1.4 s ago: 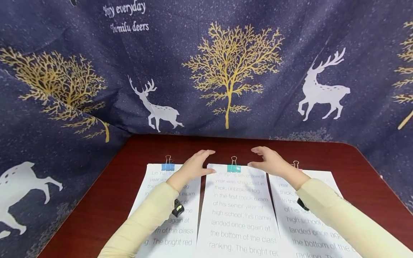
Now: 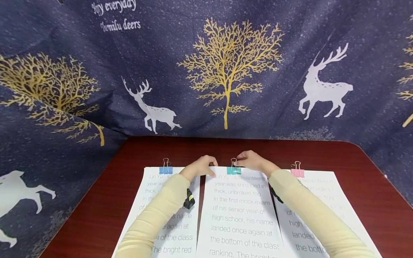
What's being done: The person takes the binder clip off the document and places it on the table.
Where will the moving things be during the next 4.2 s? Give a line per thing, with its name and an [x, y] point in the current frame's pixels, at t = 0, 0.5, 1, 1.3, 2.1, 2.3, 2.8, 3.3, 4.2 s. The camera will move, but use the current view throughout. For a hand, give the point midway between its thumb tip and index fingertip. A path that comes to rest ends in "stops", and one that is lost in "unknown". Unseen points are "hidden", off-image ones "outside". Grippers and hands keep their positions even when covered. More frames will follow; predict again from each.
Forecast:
teal binder clip: [234, 170] [233, 170] [233, 170] [233, 170] [234, 158] [234, 159] [234, 164] stops
left hand: [215, 173] [214, 174] [214, 174] [214, 175] [214, 176] [214, 176] [215, 172] [213, 163] [241, 151]
right hand: [235, 162] [232, 160] [229, 160] [229, 162] [232, 150] [232, 151] [231, 155] [237, 151] [274, 139]

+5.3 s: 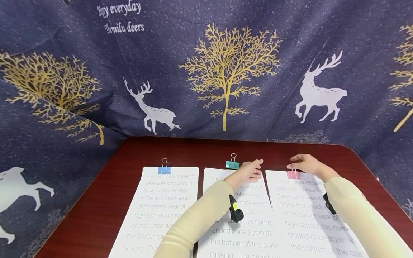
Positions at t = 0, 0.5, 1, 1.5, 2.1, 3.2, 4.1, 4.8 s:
left hand: [263, 165] [265, 166] [267, 167] [269, 173] [267, 173] stops

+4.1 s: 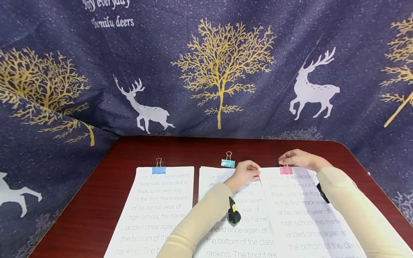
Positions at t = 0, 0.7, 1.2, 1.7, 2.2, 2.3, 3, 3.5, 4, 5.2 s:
pink binder clip: [286, 170] [286, 172] [287, 171] [286, 167] [281, 163] [280, 163] [284, 166] stops
left hand: [261, 172] [261, 173] [261, 172] [261, 173] [261, 173] [261, 173] [262, 174] [262, 170] [249, 158] [185, 138]
right hand: [280, 163] [281, 165] [282, 165] [281, 160] [276, 156] [275, 157] [278, 158] [283, 156] [283, 148] [248, 148]

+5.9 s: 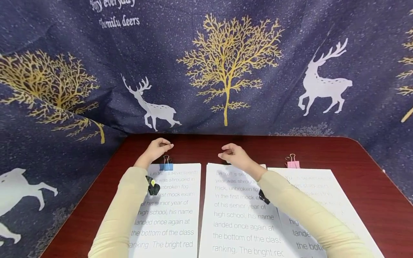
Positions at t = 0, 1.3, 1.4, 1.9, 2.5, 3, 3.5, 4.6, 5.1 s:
left hand: [170, 145] [167, 157] [167, 157] [168, 155] [171, 153] [170, 149] [168, 157] [172, 158] [168, 154]
right hand: [220, 152] [203, 164] [203, 165] [198, 171] [201, 172] [201, 173] [203, 176] [205, 178] [204, 179]

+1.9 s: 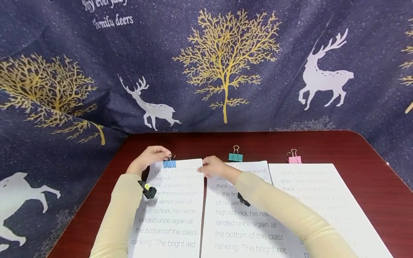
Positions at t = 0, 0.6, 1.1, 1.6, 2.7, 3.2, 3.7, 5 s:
blue binder clip: [170, 163] [171, 165] [170, 166] [171, 167] [171, 166] [168, 163] [168, 159] [177, 159]
left hand: [168, 154] [171, 152] [170, 148] [169, 156] [172, 157] [168, 154] [167, 150] [177, 149]
right hand: [198, 170] [201, 170] [201, 171] [203, 174] [205, 176] stops

